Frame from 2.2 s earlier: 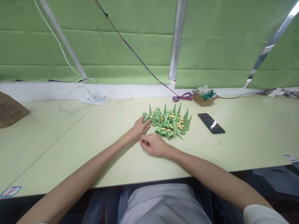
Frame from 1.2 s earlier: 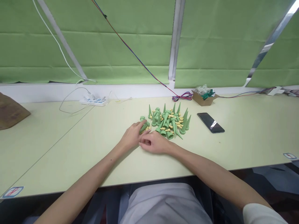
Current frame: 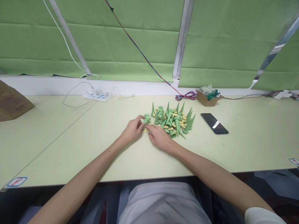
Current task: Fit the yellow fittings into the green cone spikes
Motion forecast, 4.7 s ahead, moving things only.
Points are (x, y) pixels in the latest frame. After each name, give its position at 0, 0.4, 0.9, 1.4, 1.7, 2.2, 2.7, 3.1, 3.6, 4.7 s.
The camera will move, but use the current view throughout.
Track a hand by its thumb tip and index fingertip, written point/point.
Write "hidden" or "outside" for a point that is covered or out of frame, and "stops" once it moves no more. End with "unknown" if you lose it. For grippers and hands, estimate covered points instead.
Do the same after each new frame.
green cone spike: (146, 122) (145, 124) (144, 126) (149, 132) stops
small yellow fitting: (146, 131) (146, 134) (148, 130) (151, 125) (151, 126) (150, 125) (150, 124) (152, 127) stops
left hand: (144, 124)/(146, 121) (147, 124)/(146, 116) (146, 129)/(143, 121) (151, 133)/(148, 127) (151, 130)/(149, 126) (150, 122)/(149, 127) (149, 121)/(146, 128) (149, 121)/(146, 128) (148, 121)/(147, 126) (149, 123)/(146, 125)
right hand: (151, 133)/(144, 129) (148, 135)/(144, 133) (155, 133)/(147, 131) (154, 127)/(149, 126) (154, 124)/(150, 125) (153, 123)/(150, 126) (150, 125)/(149, 124) (153, 122)/(153, 126) (154, 121)/(153, 125) (154, 120)/(155, 124)

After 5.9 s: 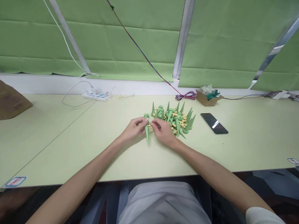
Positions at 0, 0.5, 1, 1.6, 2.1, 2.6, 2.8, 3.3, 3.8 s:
green cone spike: (147, 132) (148, 132) (148, 132) (148, 131) (149, 125) (147, 122) (148, 123) (149, 122) (150, 120)
left hand: (150, 120)/(145, 128) (151, 121)/(147, 128) (152, 123)/(149, 128) (151, 123)/(150, 126) (149, 120)/(147, 117) (147, 115)/(148, 132) (148, 116)/(149, 131) (152, 125)/(146, 131) (151, 126)/(149, 128)

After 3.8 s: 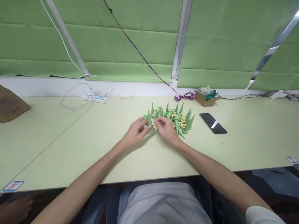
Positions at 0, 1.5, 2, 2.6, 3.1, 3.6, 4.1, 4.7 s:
green cone spike: (150, 121) (151, 124) (149, 122) (149, 123) (150, 122) (150, 124) (151, 128) (149, 123)
left hand: (151, 127)/(149, 129) (152, 127)/(150, 127) (150, 121)/(152, 133) (152, 125)/(148, 131) (151, 125)/(150, 127) (151, 120)/(150, 135) (153, 126)/(150, 132) (151, 127)/(151, 125)

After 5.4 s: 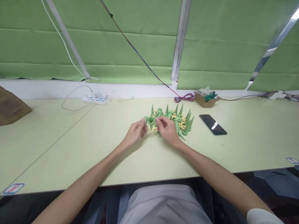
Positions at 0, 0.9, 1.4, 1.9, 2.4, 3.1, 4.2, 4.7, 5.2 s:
left hand: (146, 119)/(147, 130) (152, 128)/(150, 131) (152, 127)/(150, 125) (151, 124)/(150, 134) (150, 126)/(149, 136) (150, 129)/(149, 129) (149, 123)/(150, 133) (152, 130)/(152, 127) (148, 121)/(150, 126)

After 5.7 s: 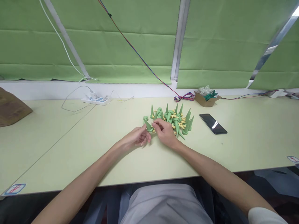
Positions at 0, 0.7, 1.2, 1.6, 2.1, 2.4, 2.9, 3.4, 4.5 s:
left hand: (150, 123)/(150, 141) (153, 130)/(150, 129) (151, 128)/(150, 124) (149, 122)/(147, 131) (150, 125)/(149, 134) (151, 130)/(149, 135) (150, 132)/(147, 137) (151, 131)/(145, 138) (149, 123)/(144, 136)
right hand: (153, 123)/(153, 128) (152, 122)/(155, 129) (153, 120)/(156, 128) (154, 120)/(155, 126) (151, 123)/(153, 128) (150, 124)/(154, 130) (151, 125)/(154, 130) (151, 125)/(154, 130) (144, 133)/(152, 135)

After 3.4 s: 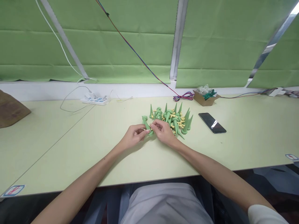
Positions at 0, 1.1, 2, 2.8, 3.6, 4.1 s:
green cone spike: (148, 128) (147, 127) (147, 127) (146, 128) (144, 130) (145, 135)
left hand: (150, 130)/(145, 137) (149, 123)/(144, 136) (148, 123)/(144, 135) (149, 124)/(146, 136) (149, 123)/(144, 126) (148, 130)/(145, 126)
right hand: (151, 125)/(153, 130) (143, 132)/(152, 135) (143, 133)/(153, 135) (142, 132)/(153, 136) (149, 125)/(154, 133) (154, 126)/(151, 128)

